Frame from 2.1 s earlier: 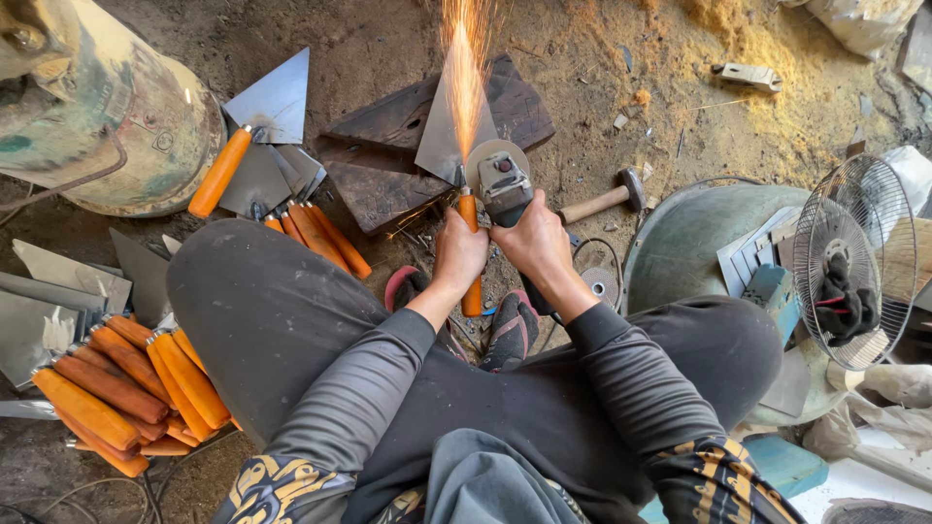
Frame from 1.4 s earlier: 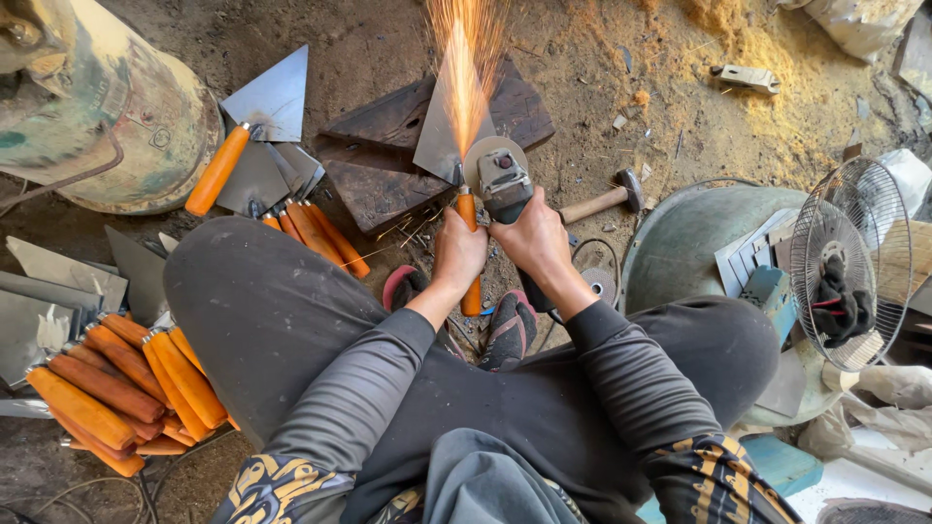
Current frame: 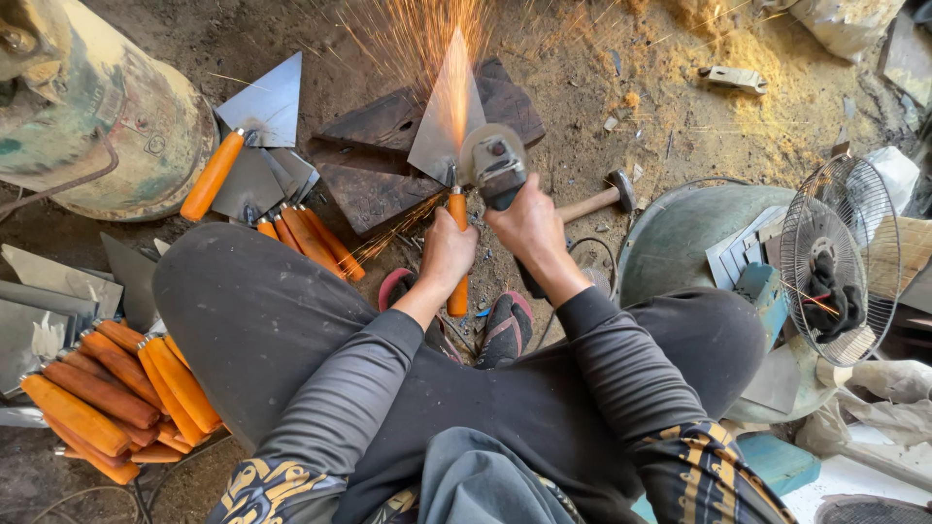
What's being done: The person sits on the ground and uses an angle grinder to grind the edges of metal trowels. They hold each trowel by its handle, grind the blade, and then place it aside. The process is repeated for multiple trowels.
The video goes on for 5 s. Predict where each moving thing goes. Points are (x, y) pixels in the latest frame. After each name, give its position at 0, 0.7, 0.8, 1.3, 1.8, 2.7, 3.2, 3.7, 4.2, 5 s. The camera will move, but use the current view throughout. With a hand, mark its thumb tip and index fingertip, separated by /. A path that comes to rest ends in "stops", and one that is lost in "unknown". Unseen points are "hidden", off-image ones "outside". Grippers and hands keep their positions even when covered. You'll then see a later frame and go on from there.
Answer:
angle grinder: (504, 192) (498, 197) (511, 190) (506, 209) (524, 204) (582, 184) (597, 176) (497, 209) (490, 202) (484, 192)
orange-handled metal trowel: (453, 172) (453, 179) (452, 176) (449, 175) (448, 174) (439, 179) (400, 148) (434, 167) stops
left hand: (470, 229)/(455, 223) (467, 227)/(451, 224) (468, 227)/(450, 223) (467, 225)/(452, 224) (465, 226)/(451, 226) (407, 257)/(392, 223) (239, 28)/(251, 33) (354, 35)/(346, 41) (368, 29)/(361, 37) (393, 23)/(387, 25)
right hand: (494, 213)/(527, 187) (491, 209)/(524, 184) (494, 208)/(527, 185) (500, 220)/(534, 198) (506, 221)/(542, 203) (562, 188)/(586, 173) (569, 187)/(604, 164) (487, 228)/(519, 201) (478, 223)/(512, 196) (472, 212)/(506, 184)

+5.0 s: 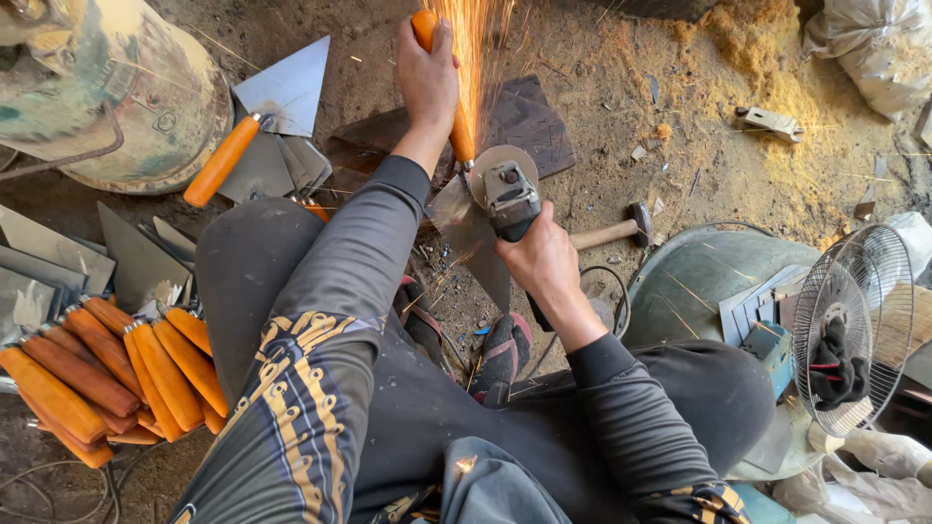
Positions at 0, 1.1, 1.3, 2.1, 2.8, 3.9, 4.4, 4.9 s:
angle grinder: (515, 220) (519, 201) (516, 205) (517, 220) (517, 227) (510, 203) (515, 220) (509, 206)
right hand: (500, 240)/(539, 214) (505, 221)/(539, 201) (504, 226)/(538, 205) (510, 246)/(543, 219) (505, 246)/(542, 220) (498, 226)/(537, 199) (500, 240)/(537, 214) (496, 228)/(535, 200)

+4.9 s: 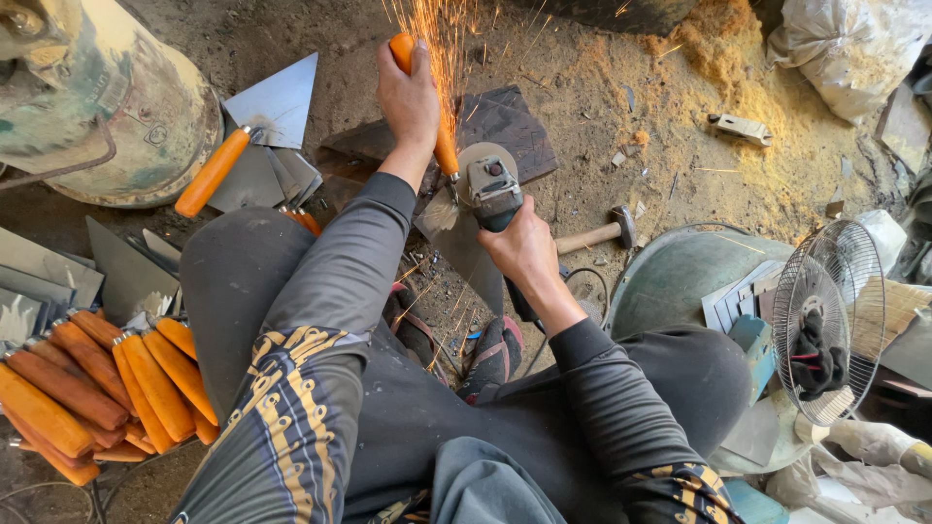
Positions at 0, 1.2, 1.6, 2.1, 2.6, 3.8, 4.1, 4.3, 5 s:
angle grinder: (498, 211) (511, 221) (544, 218) (560, 205) (510, 239) (561, 234) (559, 235) (560, 238) (562, 225)
orange-handled metal trowel: (454, 186) (455, 196) (457, 198) (465, 203) (465, 192) (80, 293) (55, 366) (90, 319) (138, 319)
left hand: (423, 47)/(414, 50) (401, 53)/(395, 60) (371, 71)/(354, 79) (436, 240)/(398, 237) (484, 256)/(467, 258) (147, 404)/(133, 380) (112, 406)/(120, 414) (124, 341)/(128, 363) (170, 310)/(155, 347)
right hand: (486, 233)/(523, 205) (499, 237)/(533, 219) (527, 231)/(564, 213) (538, 223)/(575, 202) (498, 260)/(535, 233) (553, 203)/(557, 193) (549, 215)/(552, 204) (552, 212)/(554, 203) (565, 196)/(557, 197)

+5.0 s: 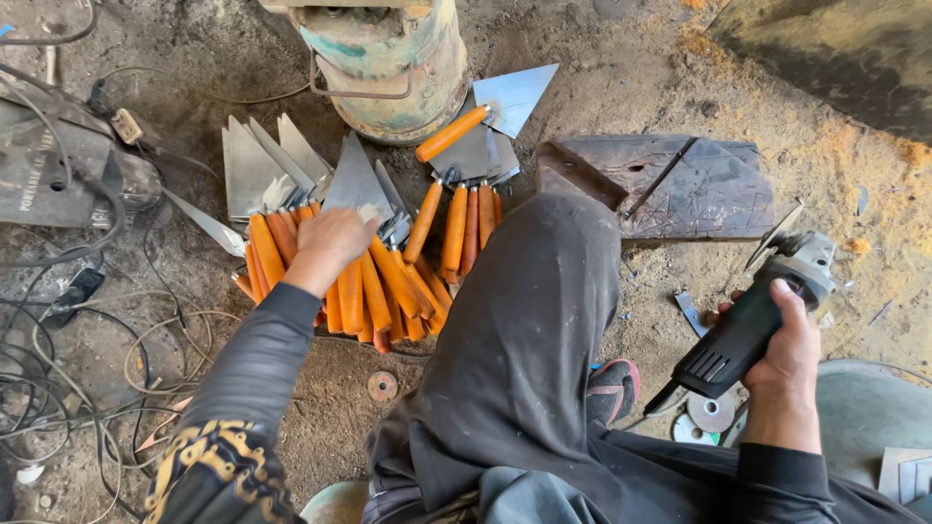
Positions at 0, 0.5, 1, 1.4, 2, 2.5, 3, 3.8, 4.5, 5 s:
angle grinder: (754, 313) (769, 312) (833, 343) (789, 327) (716, 303) (726, 288) (732, 281) (740, 293) (718, 298) (728, 303)
orange-handled metal trowel: (444, 175) (442, 176) (427, 156) (655, 224) (660, 241) (662, 243) (667, 241) (663, 245) stops
left hand: (377, 225)/(351, 248) (444, 203)/(431, 200) (424, 244)/(417, 226) (670, 286)/(639, 290) (677, 287)/(653, 292) (687, 289)/(659, 295) (688, 290)/(662, 298) (689, 290)/(659, 298) (681, 287)/(656, 294) (681, 287)/(655, 295)
right hand: (776, 287)/(761, 284) (806, 292)/(772, 285) (930, 344)/(845, 311) (785, 324)/(787, 308) (697, 319)/(743, 313) (704, 301)/(752, 301) (715, 296)/(762, 295) (711, 307)/(757, 306) (702, 312)/(751, 309) (705, 317)/(750, 315)

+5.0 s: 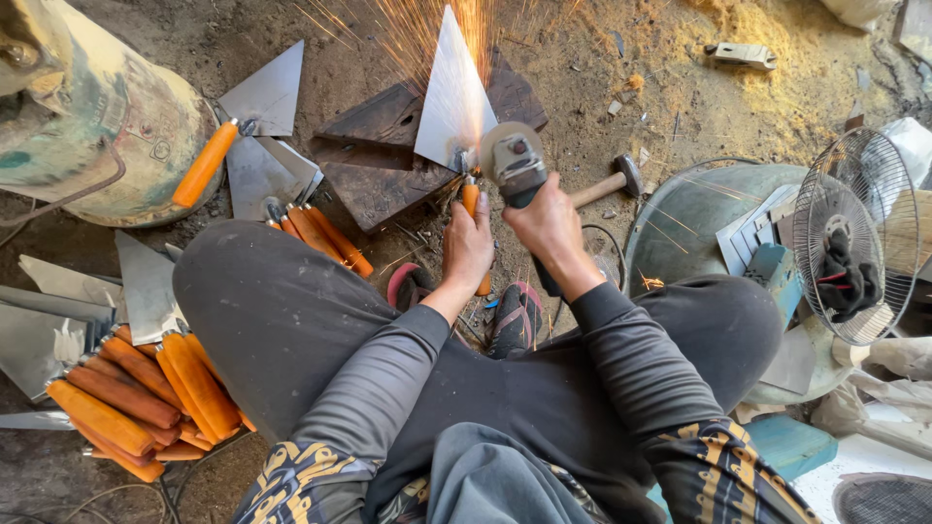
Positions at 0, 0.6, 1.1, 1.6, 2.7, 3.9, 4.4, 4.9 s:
angle grinder: (523, 186) (511, 190) (511, 197) (523, 167) (516, 190) (511, 196) (508, 184) (513, 202)
right hand: (513, 209)/(546, 185) (499, 214)/(537, 191) (503, 221)/(539, 195) (503, 191)/(538, 168) (509, 205)/(546, 185) (493, 211)/(530, 192) (492, 200)/(531, 179) (501, 223)/(538, 199)

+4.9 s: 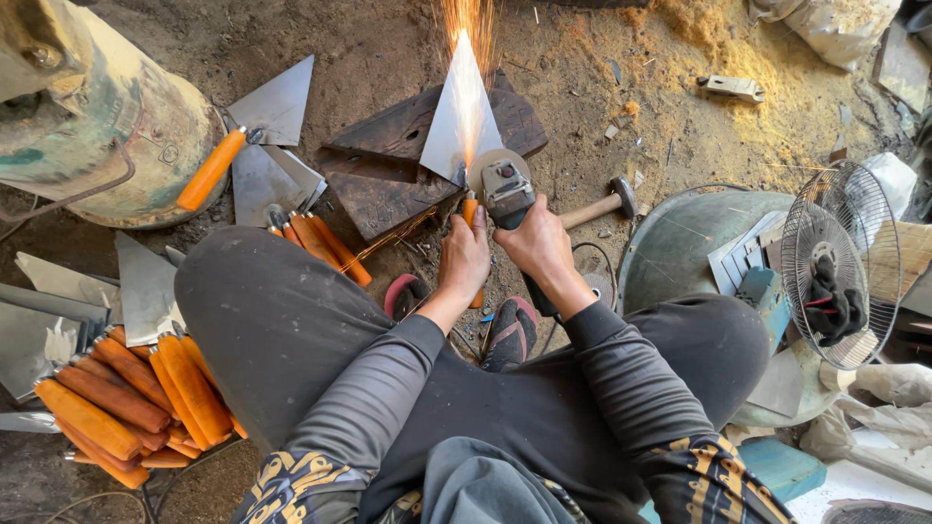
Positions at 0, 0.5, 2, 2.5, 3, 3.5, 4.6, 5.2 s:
angle grinder: (513, 211) (507, 189) (535, 198) (521, 217) (606, 186) (625, 176) (510, 196) (506, 181)
orange-handled metal trowel: (466, 175) (466, 174) (470, 173) (471, 171) (465, 140) (444, 127) (458, 159) (462, 153)
left hand: (480, 206)/(471, 225) (478, 208)/(471, 229) (481, 205)/(472, 228) (481, 201)/(472, 224) (437, 189)/(442, 172) (338, 116)/(333, 102) (370, 64)/(368, 75) (414, 29)/(408, 36)
right hand: (501, 231)/(537, 209) (494, 207)/(528, 187) (519, 212)/(554, 195) (509, 230)/(544, 213) (587, 186)/(595, 180) (596, 179)/(618, 161) (498, 215)/(532, 190) (497, 203)/(529, 177)

